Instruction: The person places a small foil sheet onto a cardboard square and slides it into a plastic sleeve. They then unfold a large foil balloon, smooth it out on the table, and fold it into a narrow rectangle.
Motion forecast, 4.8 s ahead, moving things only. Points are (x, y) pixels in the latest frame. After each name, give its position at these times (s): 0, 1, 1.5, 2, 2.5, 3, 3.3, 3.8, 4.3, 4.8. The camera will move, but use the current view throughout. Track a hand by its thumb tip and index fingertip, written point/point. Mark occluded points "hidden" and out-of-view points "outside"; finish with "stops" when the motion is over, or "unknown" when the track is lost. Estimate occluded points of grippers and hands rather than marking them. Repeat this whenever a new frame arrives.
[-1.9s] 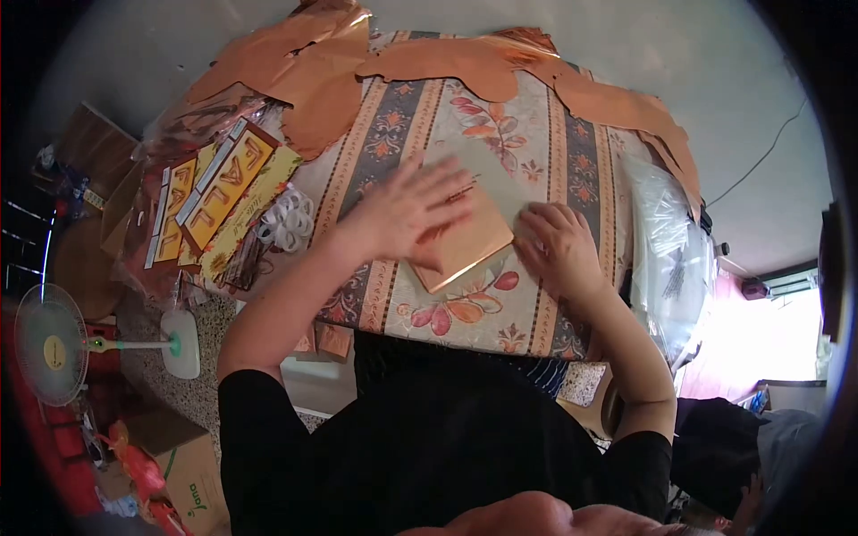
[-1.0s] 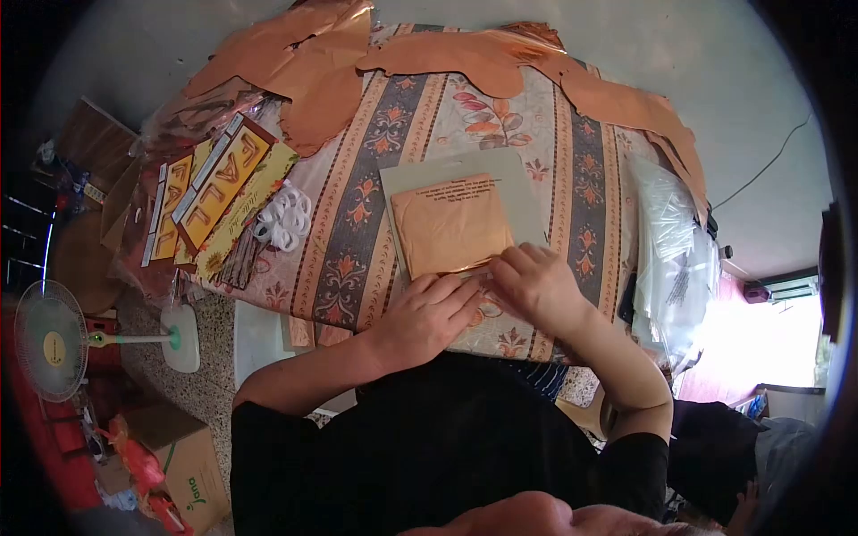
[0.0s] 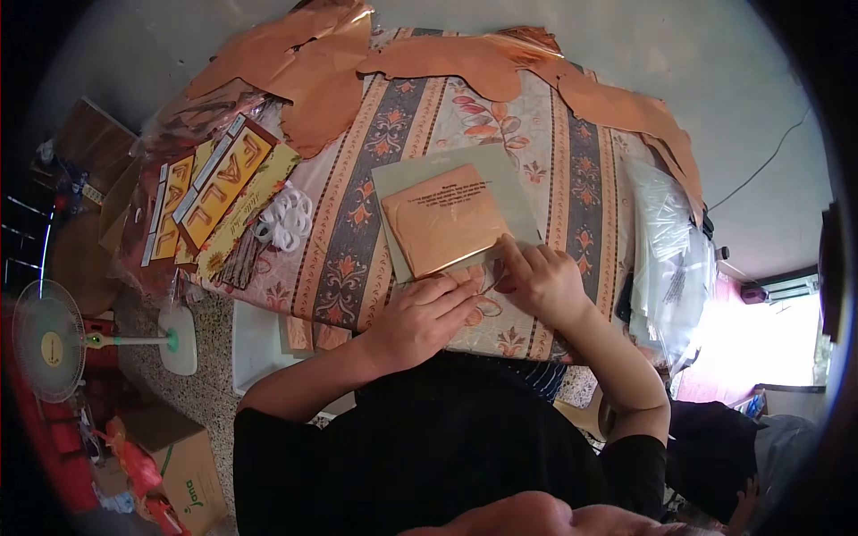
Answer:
clear sleeve with folded copper foil and card: (446, 218) (461, 208) (459, 211) (462, 212) (457, 213) (457, 218) (462, 217) stops
left hand: (460, 320)/(476, 299) (472, 263)/(474, 248) (467, 259)/(469, 248) (468, 253)/(467, 245) (465, 258)/(466, 249) (413, 252)/(422, 231) (422, 257)/(430, 231) (423, 257)/(431, 231) (425, 253)/(438, 225) (425, 260)/(438, 226)
right hand: (506, 277)/(506, 234) (681, 234)/(682, 231) (682, 253)/(684, 252) (556, 299)/(560, 289) (538, 267)/(540, 257) (547, 271)/(549, 259) (494, 286)/(491, 273) (481, 292)/(476, 272) (459, 304)/(453, 290) (434, 300)/(443, 282)

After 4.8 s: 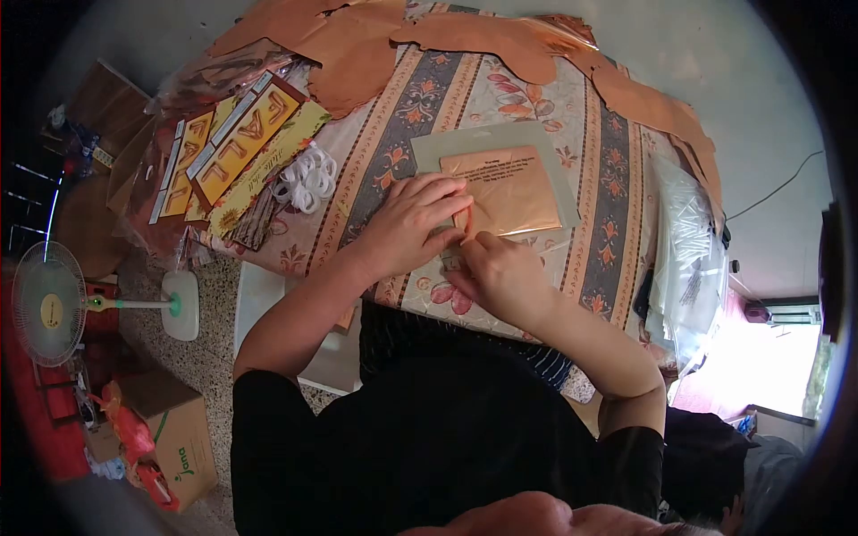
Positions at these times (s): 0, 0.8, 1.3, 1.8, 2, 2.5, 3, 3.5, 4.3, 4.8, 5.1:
clear sleeve with folded copper foil and card: (497, 190) (501, 203) (497, 201) (535, 191) (534, 193) (582, 197) (569, 210) (537, 199) (524, 225) (551, 241) (548, 231)
right hand: (458, 274)/(469, 257) (485, 286)/(475, 261) (479, 281)/(472, 265) (736, 295)/(732, 295) (692, 401)/(698, 399) (604, 374)/(592, 358) (529, 286)/(529, 266) (518, 267)/(514, 239) (564, 299)/(565, 276) (556, 318)/(557, 299) (561, 290)/(564, 285)

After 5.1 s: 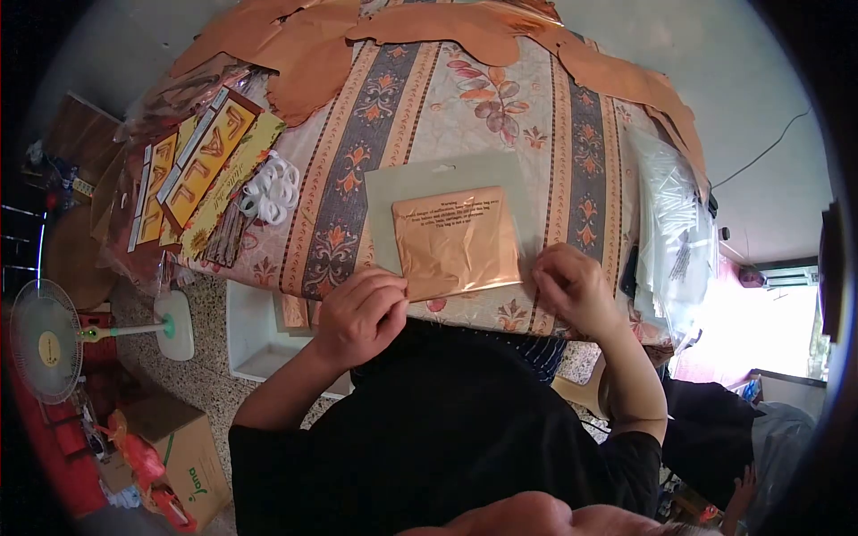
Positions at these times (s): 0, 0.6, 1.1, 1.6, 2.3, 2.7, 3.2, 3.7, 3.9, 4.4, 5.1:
clear sleeve with folded copper foil and card: (453, 237) (434, 226) (447, 240) (458, 290) (417, 332) (250, 345) (291, 325) (243, 333) stops
copper foil letter A balloon: (291, 38) (291, 38) (291, 38) (291, 38) (291, 38) (291, 38) (291, 38) (291, 38) (291, 38) (291, 38) (281, 20)
left hand: (403, 302)/(403, 298) (393, 285)/(391, 270) (390, 284)/(385, 265) (362, 300)/(354, 286) (319, 279)/(304, 235) (238, 347)/(238, 337) (306, 344)/(301, 337) (337, 319)/(341, 314) (328, 279)/(335, 278) (310, 111)/(309, 113) (284, 60)/(271, 68)
right hand: (539, 277)/(542, 271) (526, 264)/(538, 261) (536, 250)/(545, 244) (551, 239)/(553, 235) (510, 248)/(499, 238) (484, 260)/(470, 242) (485, 247)/(473, 241) (472, 238)/(465, 232) (431, 183)/(426, 172) (425, 176)/(421, 171) (334, 99)/(330, 70)

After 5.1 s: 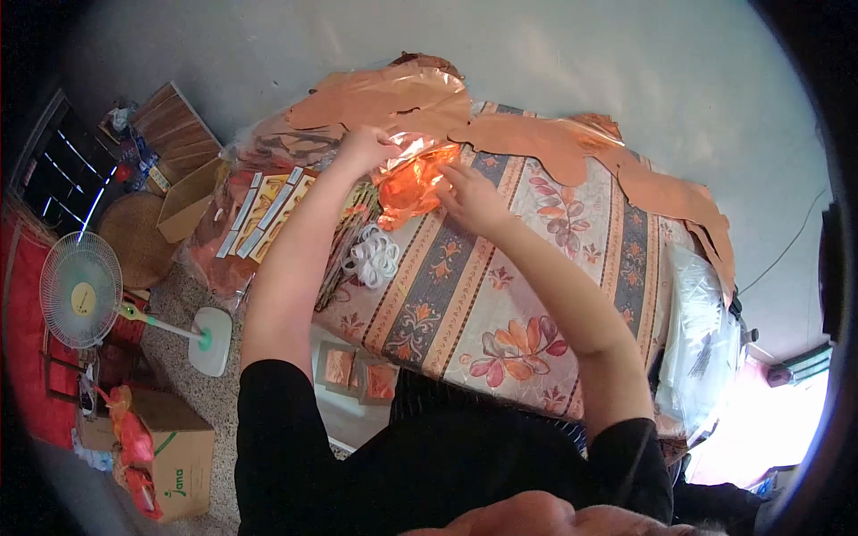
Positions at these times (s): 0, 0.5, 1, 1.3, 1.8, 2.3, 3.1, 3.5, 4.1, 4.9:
copper foil letter A balloon: (395, 105) (370, 70) outside (553, 193) (613, 305) (575, 301) (544, 294) (547, 291) (532, 274) (532, 274)
left hand: (401, 148)/(387, 150) outside outside (555, 310)/(569, 298) (587, 295)/(623, 247) (583, 251)/(573, 197) (425, 299)/(432, 302) (498, 315)/(511, 290) stops
right hand: (439, 195)/(438, 168) (412, 196)/(413, 171) (431, 159)/(431, 152) (625, 152)/(571, 148) (612, 237)/(590, 218) (560, 277)/(540, 257) (619, 305)/(611, 257) (616, 253)/(616, 218) (567, 150)/(588, 140) (562, 165)/(590, 147)

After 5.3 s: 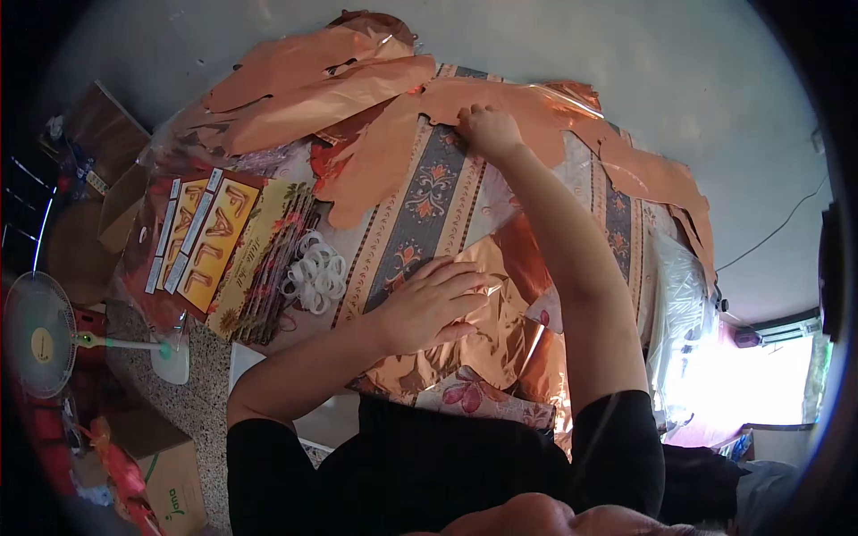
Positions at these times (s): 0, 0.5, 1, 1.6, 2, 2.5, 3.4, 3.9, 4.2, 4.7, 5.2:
copper foil letter L balloon: (520, 113) (524, 108) (560, 71) (607, 75) (570, 238) (566, 287) (541, 294) stops
copper foil letter L balloon: (657, 180) (657, 180) (657, 180) (657, 180) (657, 180) (657, 180) (657, 180) (657, 180) (657, 180) (674, 188) (674, 187)
left hand: (469, 330)/(483, 302) (469, 330)/(482, 302) (469, 333)/(487, 295) (510, 231)/(515, 195) (529, 171)/(530, 142) (503, 247)/(512, 208) (503, 271)/(517, 230) (502, 272)/(518, 231) unknown
right hand: (456, 132)/(468, 117) (462, 102)/(476, 114) (553, 39)/(548, 34) (636, 75)/(634, 71) (597, 293)/(586, 278) (563, 395)/(558, 354) (613, 191)/(623, 190) (626, 369)/(613, 357) (621, 194)/(620, 195) (622, 169)/(627, 169) (629, 164)/(637, 151)

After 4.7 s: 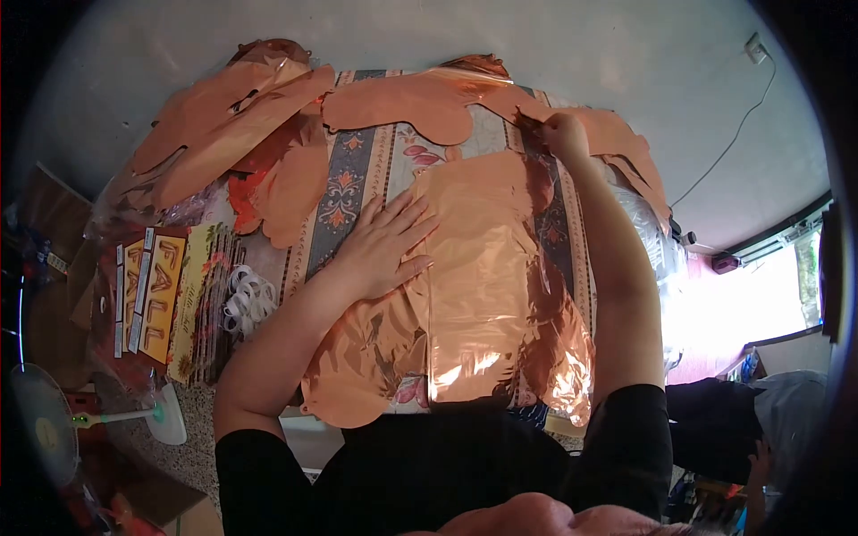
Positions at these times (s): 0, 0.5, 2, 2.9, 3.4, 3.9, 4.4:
copper foil letter L balloon: (599, 133) (595, 131) (575, 127) (585, 130) stops
right hand: (541, 128)/(546, 127) (546, 121)/(552, 105) (553, 96)/(563, 108) (534, 129)/(541, 133) (534, 130)/(542, 133) (537, 122)/(535, 128) (533, 130)/(538, 132)

